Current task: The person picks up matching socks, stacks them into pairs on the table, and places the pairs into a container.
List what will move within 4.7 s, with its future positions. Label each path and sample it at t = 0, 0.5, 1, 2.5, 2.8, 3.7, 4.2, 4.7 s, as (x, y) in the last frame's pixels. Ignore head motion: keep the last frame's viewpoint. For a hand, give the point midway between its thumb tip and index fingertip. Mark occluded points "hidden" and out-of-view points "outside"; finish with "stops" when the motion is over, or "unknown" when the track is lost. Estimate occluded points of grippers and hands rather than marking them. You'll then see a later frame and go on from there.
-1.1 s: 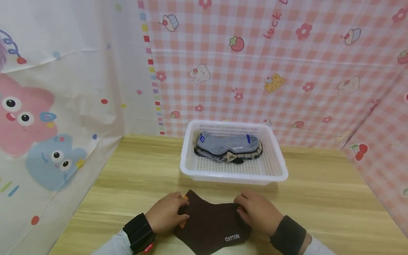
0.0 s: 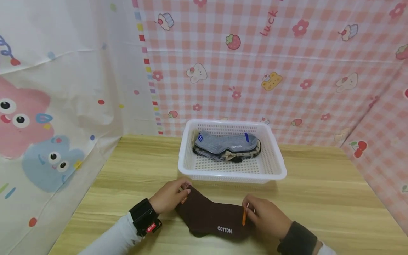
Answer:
brown COTTON sock: (212, 218) (213, 218) (219, 215) (214, 223) (214, 227) (223, 166) (227, 133) hidden
left hand: (191, 187) (194, 191) (201, 209) (192, 201) (189, 207) (194, 154) (202, 117) unknown
right hand: (240, 205) (231, 204) (202, 212) (241, 214) (243, 217) (256, 159) (253, 124) unknown

